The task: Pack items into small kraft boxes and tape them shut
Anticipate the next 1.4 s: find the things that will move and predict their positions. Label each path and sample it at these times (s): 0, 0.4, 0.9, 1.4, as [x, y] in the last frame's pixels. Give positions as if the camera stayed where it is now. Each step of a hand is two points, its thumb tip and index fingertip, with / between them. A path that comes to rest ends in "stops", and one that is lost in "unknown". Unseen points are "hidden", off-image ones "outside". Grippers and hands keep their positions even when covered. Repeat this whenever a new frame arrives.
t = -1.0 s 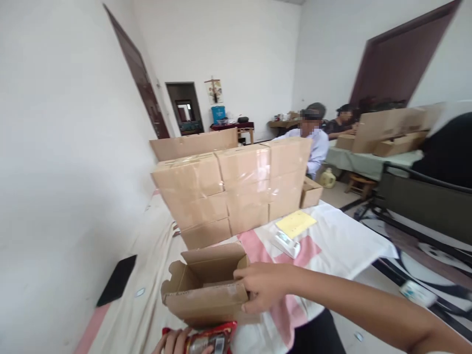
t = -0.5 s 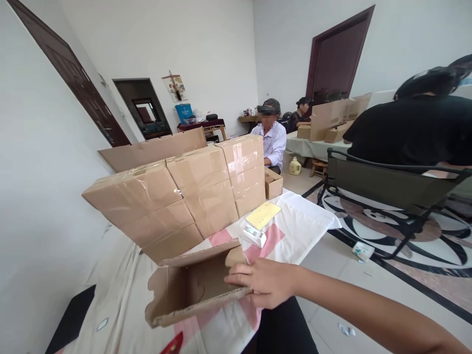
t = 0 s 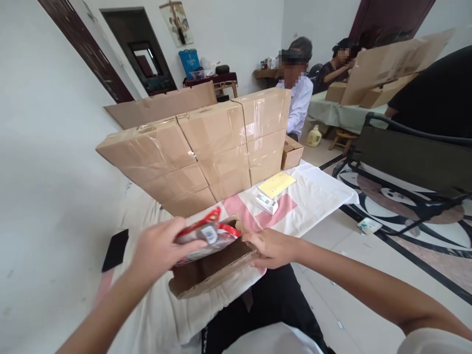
small kraft box: [214, 264] [218, 250] [216, 251] [212, 257]
right hand: [251, 267]/[241, 244] [256, 250]/[251, 226] [252, 261]/[249, 230] [242, 256]/[234, 244]

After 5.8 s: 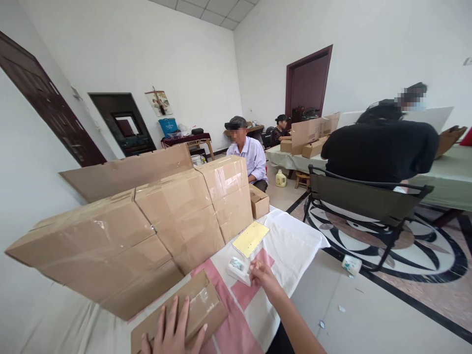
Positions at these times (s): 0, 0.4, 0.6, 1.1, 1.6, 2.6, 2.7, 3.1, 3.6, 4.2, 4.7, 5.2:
strip of clear tape: hidden hidden hidden hidden hidden hidden hidden hidden hidden [257, 277] [243, 283] [213, 329]
right hand: [249, 265]/[257, 273] [250, 268]/[259, 275] [248, 270]/[260, 278] [248, 276]/[255, 282] [246, 272]/[261, 276] [248, 272]/[263, 277] [248, 270]/[261, 276] [251, 269]/[251, 271] [250, 267]/[251, 266] [255, 271]/[256, 271] [245, 280]/[260, 289] [217, 322]/[238, 343]

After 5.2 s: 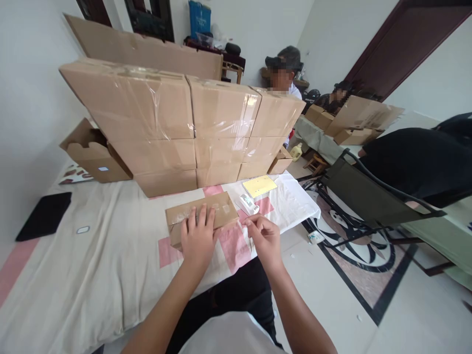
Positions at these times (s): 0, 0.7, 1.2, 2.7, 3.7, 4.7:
small blue-edged white label: [83, 230] [83, 230] [83, 230] [83, 230] [83, 230] [91, 225]
strip of clear tape: [244, 224] [220, 248] [165, 244] [185, 214] [180, 217] [180, 217]
left hand: [219, 225]/[214, 208] [212, 252]/[218, 253] [159, 243]/[161, 249] [181, 219]/[176, 205] [157, 213]/[154, 206] [96, 225]/[88, 223]
right hand: [248, 221]/[259, 239] [224, 250]/[238, 264] [204, 218]/[203, 200] stops

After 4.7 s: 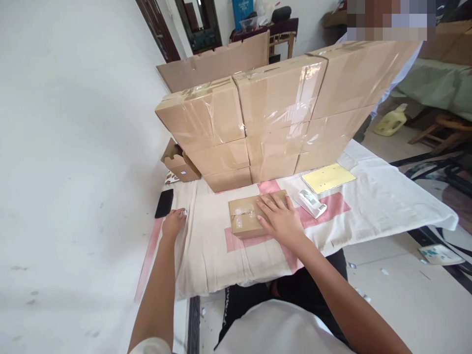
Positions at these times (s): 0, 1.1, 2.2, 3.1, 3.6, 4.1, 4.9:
small blue-edged white label: [184, 212] hidden [287, 225] [286, 225] [285, 233] [285, 234] hidden
left hand: [186, 213]/[183, 211] [271, 246]/[274, 240] [249, 211]/[250, 196] [250, 211]/[254, 197] [287, 241]/[268, 222] [280, 236]/[268, 224] [282, 236]/[268, 223]
right hand: [259, 215]/[257, 201] [293, 264]/[294, 269] [287, 225]/[286, 227] [283, 224]/[282, 207] [283, 230]/[285, 221] [284, 230]/[286, 224] [284, 230]/[281, 222]

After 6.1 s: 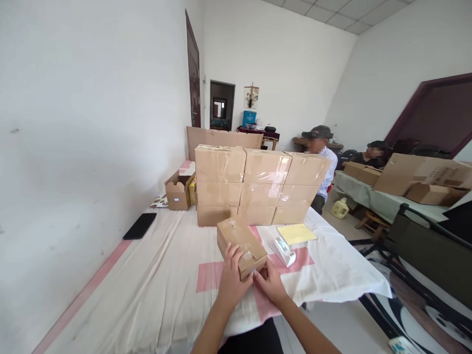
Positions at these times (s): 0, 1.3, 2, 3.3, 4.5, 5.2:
left hand: [247, 269]/[243, 251] [248, 266]/[237, 242] [225, 253]/[220, 233] [239, 153]/[244, 127] [211, 196]/[218, 185] [214, 225]/[216, 214]
right hand: [255, 270]/[256, 263] [252, 266]/[257, 261] [290, 254]/[299, 240] [176, 187]/[166, 194] [153, 271]/[136, 265] outside

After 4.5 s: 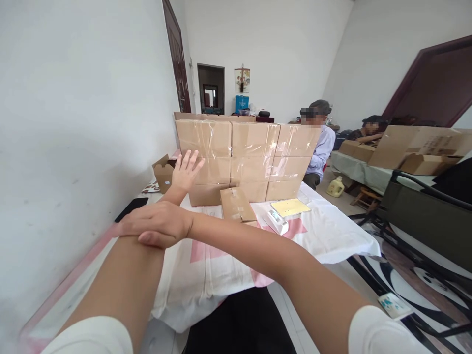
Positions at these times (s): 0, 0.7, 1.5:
left hand: [197, 172]/[205, 160] [206, 204]/[208, 194] [204, 206]/[207, 204]
right hand: [135, 237]/[116, 233] [134, 334]/[117, 317] [233, 241]/[258, 219]

